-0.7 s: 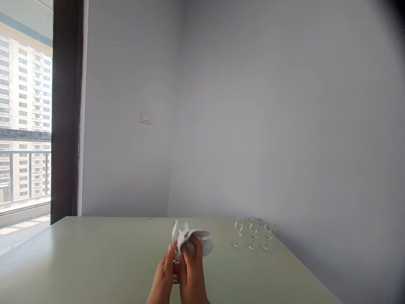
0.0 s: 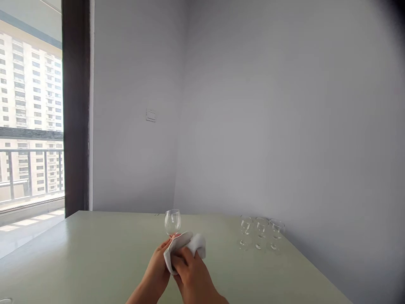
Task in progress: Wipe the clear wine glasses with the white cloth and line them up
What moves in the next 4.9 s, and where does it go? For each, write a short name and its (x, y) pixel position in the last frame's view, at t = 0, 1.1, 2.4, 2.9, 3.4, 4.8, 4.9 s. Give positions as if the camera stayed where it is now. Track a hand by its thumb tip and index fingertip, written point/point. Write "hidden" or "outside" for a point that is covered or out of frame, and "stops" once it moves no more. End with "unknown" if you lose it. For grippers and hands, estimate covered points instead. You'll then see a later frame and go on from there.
white cloth: (184, 248) (191, 255) (191, 290) (191, 290) (191, 290) (188, 268) (190, 266)
clear wine glass: (173, 230) (163, 239) (189, 240) (226, 233) (228, 232) stops
left hand: (180, 239)/(183, 242) (185, 241)/(183, 245) (182, 249)/(181, 232) unknown
right hand: (177, 277)/(167, 265) (195, 243)/(189, 246) (188, 253)/(188, 243) (225, 238)/(223, 236) (225, 233)/(226, 234) (220, 244)/(219, 246) (222, 241)/(218, 241)

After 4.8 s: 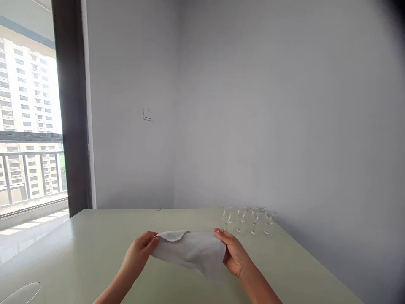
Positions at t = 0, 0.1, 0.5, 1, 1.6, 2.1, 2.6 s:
white cloth: (191, 250) (192, 248) (195, 244) (189, 287) (191, 282) (191, 267) (202, 253)
clear wine glass: (22, 296) (22, 296) (22, 296) (22, 296) (22, 296) outside (188, 244)
left hand: (160, 235)/(156, 248) (164, 233)/(157, 248) (162, 222)/(157, 233) (149, 303)/(161, 291) unknown
right hand: (218, 229)/(217, 232) (220, 227)/(216, 228) (212, 223)/(218, 213) (222, 298)/(212, 272) outside/(165, 297) (192, 256)/(193, 265) (204, 236)/(202, 242)

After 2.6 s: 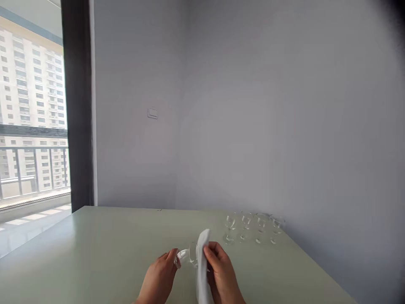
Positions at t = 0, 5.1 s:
right hand: (205, 246)/(203, 251) (196, 241)/(204, 255)

